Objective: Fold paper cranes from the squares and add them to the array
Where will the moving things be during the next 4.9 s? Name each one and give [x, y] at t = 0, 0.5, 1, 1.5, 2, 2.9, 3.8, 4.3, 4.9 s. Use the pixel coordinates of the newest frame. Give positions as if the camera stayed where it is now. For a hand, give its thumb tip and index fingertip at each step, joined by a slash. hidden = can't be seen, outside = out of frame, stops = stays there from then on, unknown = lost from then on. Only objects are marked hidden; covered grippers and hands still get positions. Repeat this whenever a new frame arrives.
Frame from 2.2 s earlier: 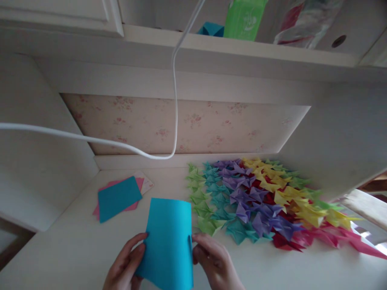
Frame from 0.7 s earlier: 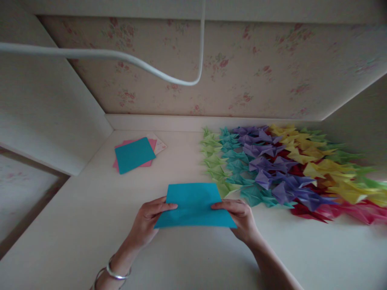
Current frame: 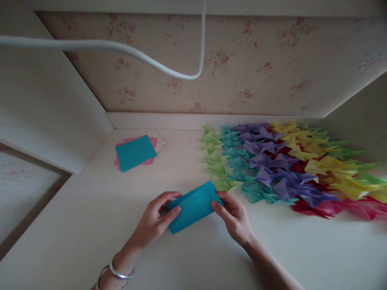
teal origami paper square: [193, 207] [191, 213] [191, 215] [191, 216] [191, 217] [191, 217] [189, 214] stops
left hand: [181, 208]/[182, 198] [186, 210]/[188, 197] [184, 210]/[190, 198] [184, 210]/[190, 195] [185, 211]/[191, 197] [184, 210]/[190, 195] [182, 208]/[189, 194] stops
right hand: [213, 202]/[212, 205] [209, 200]/[205, 193] [208, 199]/[202, 192] [208, 198]/[202, 193] [208, 198]/[201, 193] [204, 201]/[202, 192] [208, 196]/[206, 191] stops

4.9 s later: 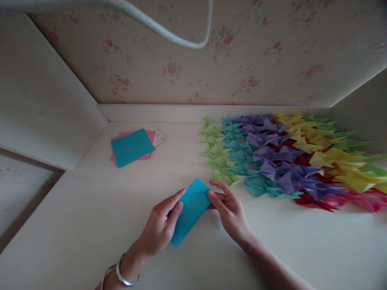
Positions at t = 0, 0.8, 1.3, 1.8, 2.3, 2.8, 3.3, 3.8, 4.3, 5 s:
teal origami paper square: [190, 209] [192, 209] [192, 209] [192, 209] [191, 208] [190, 205] [192, 208] [199, 212] [197, 208] [194, 205]
left hand: [182, 204]/[188, 189] [182, 205]/[187, 189] [182, 205]/[187, 189] [181, 205]/[186, 189] [180, 203]/[185, 187] [180, 201]/[182, 185] [184, 206]/[187, 189] [187, 210]/[193, 193] [184, 205]/[189, 191] [180, 202]/[185, 189]
right hand: [210, 192]/[207, 185] [210, 191]/[207, 207] [204, 195]/[200, 211] [200, 198]/[199, 215] [198, 201]/[198, 217] [201, 197]/[198, 216] [212, 187]/[208, 201] [213, 186]/[213, 198] [208, 191]/[210, 207] [203, 197]/[203, 213]

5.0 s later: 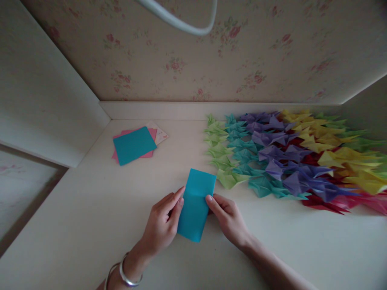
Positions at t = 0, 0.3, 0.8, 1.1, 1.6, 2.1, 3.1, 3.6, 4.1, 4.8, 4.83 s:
teal origami paper square: [196, 205] [196, 203] [196, 201] [201, 195] [202, 193] [199, 192] [200, 193] [205, 203] [198, 189] [204, 201] [204, 202]
left hand: [182, 202]/[187, 188] [181, 201]/[185, 187] [180, 198]/[183, 187] [187, 204]/[190, 190] [184, 202]/[189, 190] [181, 201]/[185, 188] [195, 214]/[196, 198] [198, 223]/[200, 200] [192, 209]/[193, 196] [198, 220]/[199, 199] [198, 220]/[199, 199]
right hand: [205, 197]/[206, 212] [204, 199]/[206, 216] [204, 199]/[209, 217] [207, 196]/[208, 213] [203, 200]/[205, 218] [197, 209]/[198, 226] [205, 202]/[204, 216] [230, 181]/[224, 188] [196, 213]/[194, 224] [214, 192]/[213, 211] [216, 190]/[216, 209]

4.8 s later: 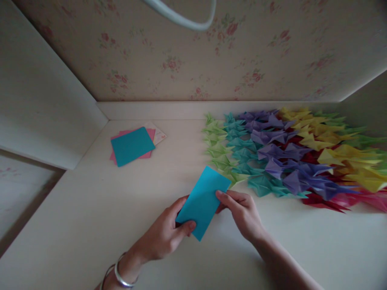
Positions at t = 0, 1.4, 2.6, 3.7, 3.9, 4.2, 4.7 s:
teal origami paper square: [204, 202] [191, 209] [193, 223] [193, 223] [189, 220] [190, 220] [189, 232]
left hand: [198, 221]/[199, 200] [176, 197]/[181, 189] [186, 207]/[184, 200] [183, 204]/[186, 203] [179, 201]/[181, 199] [180, 202]/[182, 200] [186, 210]/[190, 204]
right hand: [216, 190]/[215, 209] [205, 217]/[199, 221] [203, 210]/[203, 205] [205, 205]/[200, 203] [202, 209]/[200, 221] [203, 208]/[205, 222] [197, 221]/[213, 238]

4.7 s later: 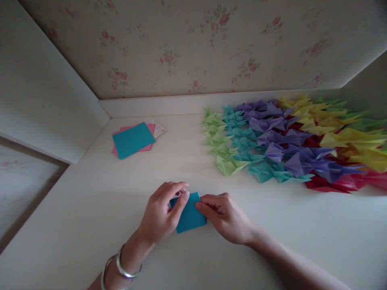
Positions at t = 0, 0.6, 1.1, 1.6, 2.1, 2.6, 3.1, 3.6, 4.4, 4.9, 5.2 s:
teal origami paper square: [190, 213] [191, 222] [190, 218] [188, 205] [196, 209] [195, 199] [187, 181] [185, 179] [189, 184] [186, 182] [186, 182]
left hand: [186, 193]/[190, 187] [191, 199]/[191, 204] [186, 191]/[187, 200] [179, 183]/[182, 186] [181, 188]/[187, 186] [187, 192]/[185, 202] [184, 185]/[183, 193] [187, 189]/[187, 202] [192, 194]/[193, 203] [191, 194]/[191, 200] [192, 194]/[191, 198]
right hand: [198, 203]/[214, 219] [197, 205]/[197, 217] [197, 199]/[197, 212] [201, 189]/[199, 203] [206, 186]/[209, 201] [210, 180]/[203, 187] [204, 207]/[194, 202] [206, 190]/[203, 195] [207, 184]/[204, 189] [206, 186]/[208, 192] [205, 186]/[209, 185]

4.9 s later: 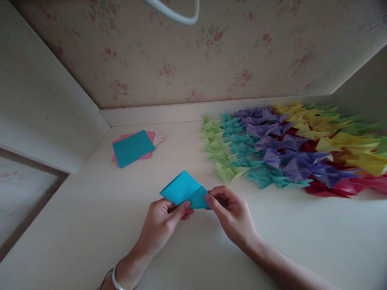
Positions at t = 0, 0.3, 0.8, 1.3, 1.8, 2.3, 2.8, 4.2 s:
teal origami paper square: [186, 191] [185, 190] [185, 195] [191, 199] [183, 191] [174, 184] [178, 188] [187, 203]
left hand: [191, 202]/[191, 209] [192, 202]/[191, 207] [194, 204]/[195, 210] [194, 208]/[195, 214] [190, 200]/[191, 206] [181, 191]/[181, 197] [184, 195]/[187, 203] [195, 208]/[189, 234]
right hand: [206, 194]/[208, 200] [205, 194]/[209, 193] [205, 195]/[207, 193] [193, 212]/[200, 190] [200, 200]/[203, 183] [208, 191]/[208, 184] [204, 194]/[203, 191] [198, 202]/[197, 210]

